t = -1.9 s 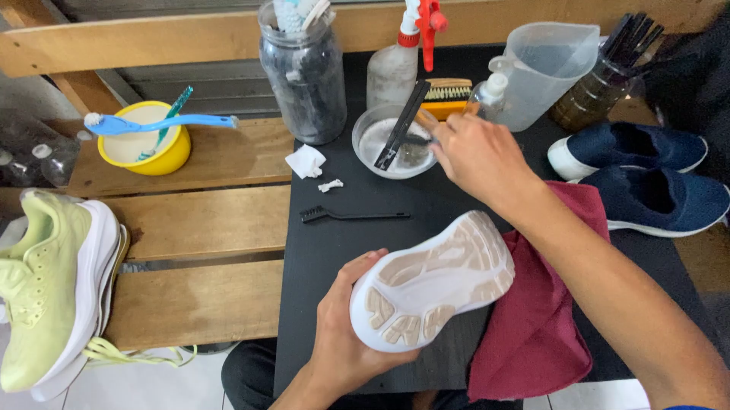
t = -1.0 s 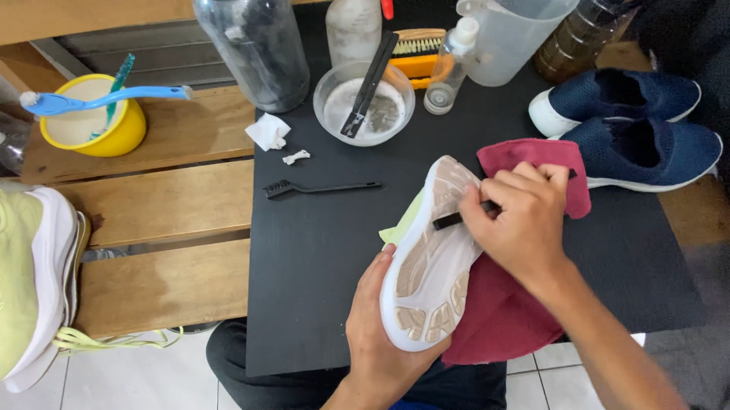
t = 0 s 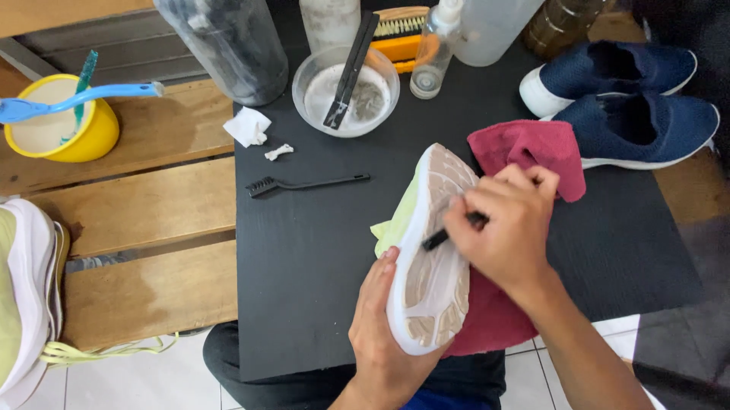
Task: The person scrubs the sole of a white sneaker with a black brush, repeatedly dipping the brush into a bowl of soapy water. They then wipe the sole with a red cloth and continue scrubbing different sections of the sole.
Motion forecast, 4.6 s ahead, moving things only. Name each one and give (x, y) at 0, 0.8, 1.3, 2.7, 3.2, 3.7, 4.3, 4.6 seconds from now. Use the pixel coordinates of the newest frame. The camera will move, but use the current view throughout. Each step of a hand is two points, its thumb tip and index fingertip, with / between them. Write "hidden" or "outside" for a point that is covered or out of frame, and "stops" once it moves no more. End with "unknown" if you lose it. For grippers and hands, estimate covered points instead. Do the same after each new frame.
pale yellow sneaker with white sole: (428, 247) (427, 246) (428, 242) (421, 247) (418, 246) (417, 250) stops
black scrubbing brush with pale bristles: (479, 216) (485, 216) (486, 221) (457, 253) (472, 228) (483, 217) (459, 245) (472, 219)
left hand: (453, 302)/(390, 268) (444, 295)/(401, 267) (446, 304)/(403, 266) (446, 304)/(385, 267) (443, 308)/(371, 264) (446, 311)/(372, 269) (441, 316)/(368, 264) (442, 320)/(370, 267)
right hand: (459, 195)/(476, 227) (470, 193)/(482, 229) (467, 200)/(475, 232) (435, 233)/(443, 261) (456, 209)/(457, 237) (468, 199)/(471, 227) (435, 223)/(452, 258) (453, 199)/(458, 228)

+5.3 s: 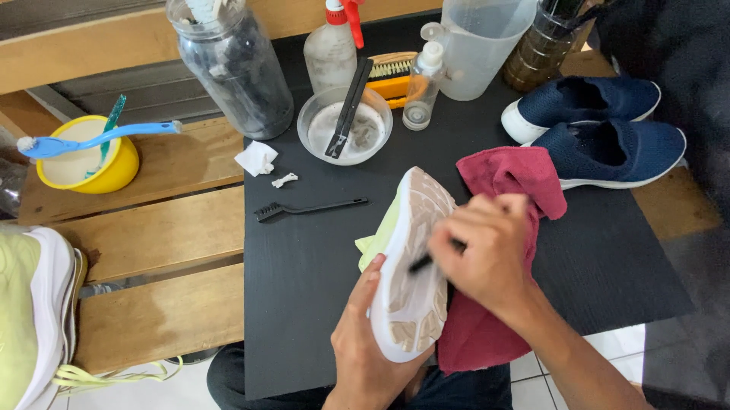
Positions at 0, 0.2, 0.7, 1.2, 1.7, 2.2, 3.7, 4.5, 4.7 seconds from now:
pale yellow sneaker with white sole: (408, 262) (409, 264) (407, 265) (398, 265) (384, 258) (386, 259) (404, 277) (411, 267) (410, 265)
black scrubbing brush with pale bristles: (459, 243) (469, 222) (469, 206) (442, 197) (433, 183) (440, 179) (459, 210) (464, 270) (469, 254)
left hand: (437, 323)/(373, 275) (436, 322)/(374, 276) (432, 323)/(380, 277) (405, 331)/(364, 266) (388, 326)/(360, 249) (390, 318)/(370, 249) (435, 340)/(374, 292) (437, 316)/(374, 281) (434, 311)/(376, 278)
right hand: (442, 221)/(450, 251) (455, 203)/(464, 231) (453, 187)/(469, 220) (417, 180)/(444, 203) (406, 180)/(433, 197) (413, 176)/(441, 194) (436, 196)/(446, 225) (445, 253)/(459, 287) (447, 241)/(460, 278)

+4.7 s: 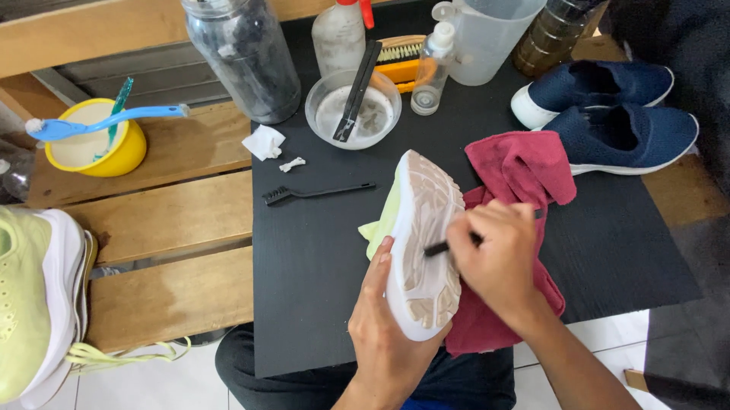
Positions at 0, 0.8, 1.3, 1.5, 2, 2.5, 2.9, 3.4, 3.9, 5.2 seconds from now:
black scrubbing brush with pale bristles: (479, 235) (465, 223) (466, 217) (470, 201) (462, 207) (474, 221) (485, 248) (488, 219) (478, 228) (479, 222)
left hand: (443, 292)/(387, 256) (443, 290)/(385, 250) (445, 294)/(387, 249) (446, 293)/(388, 250) (446, 297)/(388, 250) (443, 290)/(394, 252) (451, 285)/(396, 255) (444, 296)/(404, 260) (438, 300)/(408, 269) (448, 300)/(399, 270)
right hand: (457, 222)/(470, 259) (439, 210)/(457, 235) (443, 205)/(457, 232) (444, 188)/(462, 213) (439, 194)/(456, 218) (445, 203)/(461, 231) (453, 232)/(475, 261) (461, 200)/(477, 234) (455, 210)/(465, 241) (467, 200)/(479, 233)

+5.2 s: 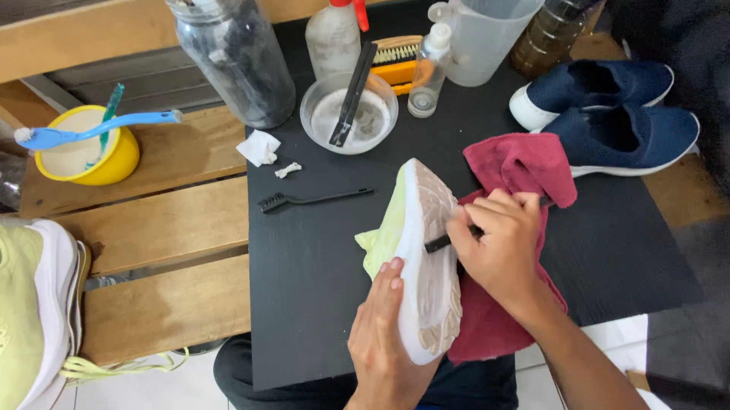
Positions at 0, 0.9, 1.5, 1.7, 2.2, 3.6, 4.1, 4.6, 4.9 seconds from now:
pale yellow sneaker with white sole: (419, 257) (412, 257) (409, 256) (411, 254) (412, 257) (416, 252) (420, 257) (406, 265) (401, 268)
black scrubbing brush with pale bristles: (477, 229) (448, 272) (455, 246) (446, 266) (439, 275) (484, 252) (480, 253) (428, 117) (395, 105)
left hand: (447, 310)/(396, 281) (446, 312)/(385, 275) (442, 308)/(367, 268) (441, 311)/(368, 270) (444, 307)/(373, 268) (440, 304)/(385, 273) (450, 320)/(376, 272) (433, 335)/(355, 267) (431, 332)/(351, 267)
right hand: (464, 207)/(477, 241) (417, 251)/(444, 285) (434, 222)/(456, 261) (418, 251)/(437, 279) (411, 256)/(439, 287) (465, 232)/(480, 264) (453, 239)/(466, 269) (408, 128)/(417, 129) (388, 113)/(385, 112)

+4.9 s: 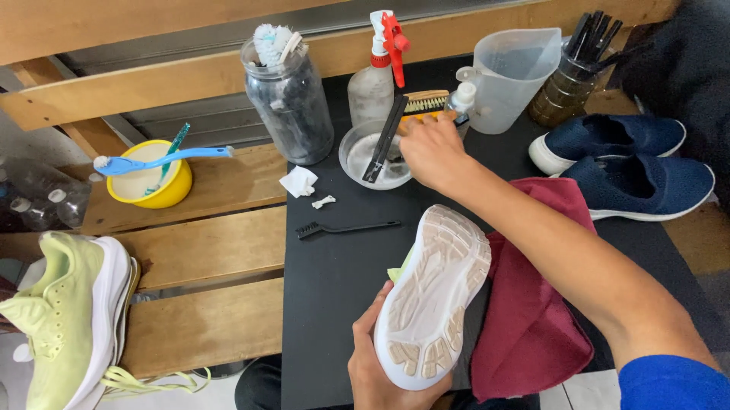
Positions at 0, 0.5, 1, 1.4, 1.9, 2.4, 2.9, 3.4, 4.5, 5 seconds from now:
pale yellow sneaker with white sole: (431, 296) (437, 293) (455, 287) (463, 289) (459, 294) stops
black scrubbing brush with pale bristles: (424, 148) (452, 134) (507, 324) (522, 309) (525, 290) (517, 286) (506, 304) (499, 309) (502, 299) (507, 297)
left hand: (460, 361)/(383, 293) (461, 361)/(386, 286) (479, 349)/(413, 296) (489, 345)/(427, 303) (485, 346)/(419, 305) (485, 352)/(420, 306) (483, 344)/(420, 304) (480, 348)/(416, 299) (483, 358)/(418, 305) (482, 361)/(419, 304)
right hand: (418, 155)/(415, 153) (431, 130)/(430, 121) (481, 307)/(506, 330) (498, 292)/(527, 321) (507, 274)/(524, 302) (492, 275)/(515, 299) (489, 287)/(510, 315) (473, 291)/(500, 323) (482, 285)/(494, 312) (488, 279)/(500, 311)

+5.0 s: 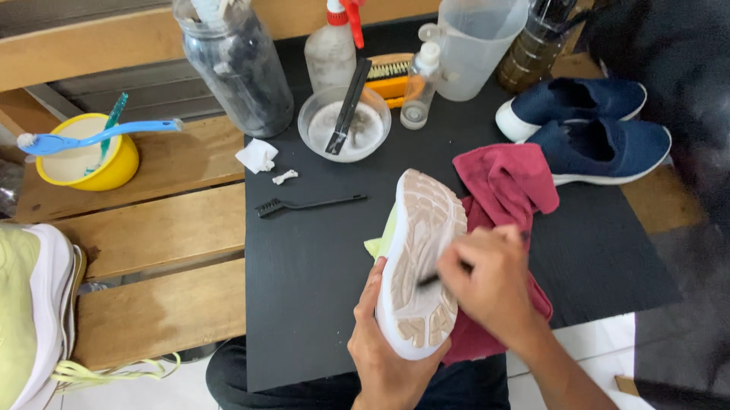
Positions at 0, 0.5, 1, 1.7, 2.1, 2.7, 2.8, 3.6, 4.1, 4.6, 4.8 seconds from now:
black scrubbing brush with pale bristles: (468, 264) (464, 263) (461, 265) (478, 237) (465, 245) (479, 251) (466, 280) (474, 279) (479, 226) (478, 243) (470, 274)
left hand: (443, 329)/(379, 277) (444, 315)/(375, 273) (445, 317)/(376, 272) (438, 318)/(375, 275) (440, 317)/(379, 274) (445, 316)/(396, 283) (448, 309)/(387, 276) (445, 323)/(383, 279) stops
right hand: (449, 248)/(461, 278) (441, 246)/(467, 273) (435, 248)/(456, 275) (459, 222)/(461, 245) (446, 240)/(460, 266) (455, 243)/(473, 268) (444, 266)/(465, 292) (451, 265)/(469, 291) (459, 215)/(472, 238) (462, 233)/(466, 257) (447, 260)/(464, 285)

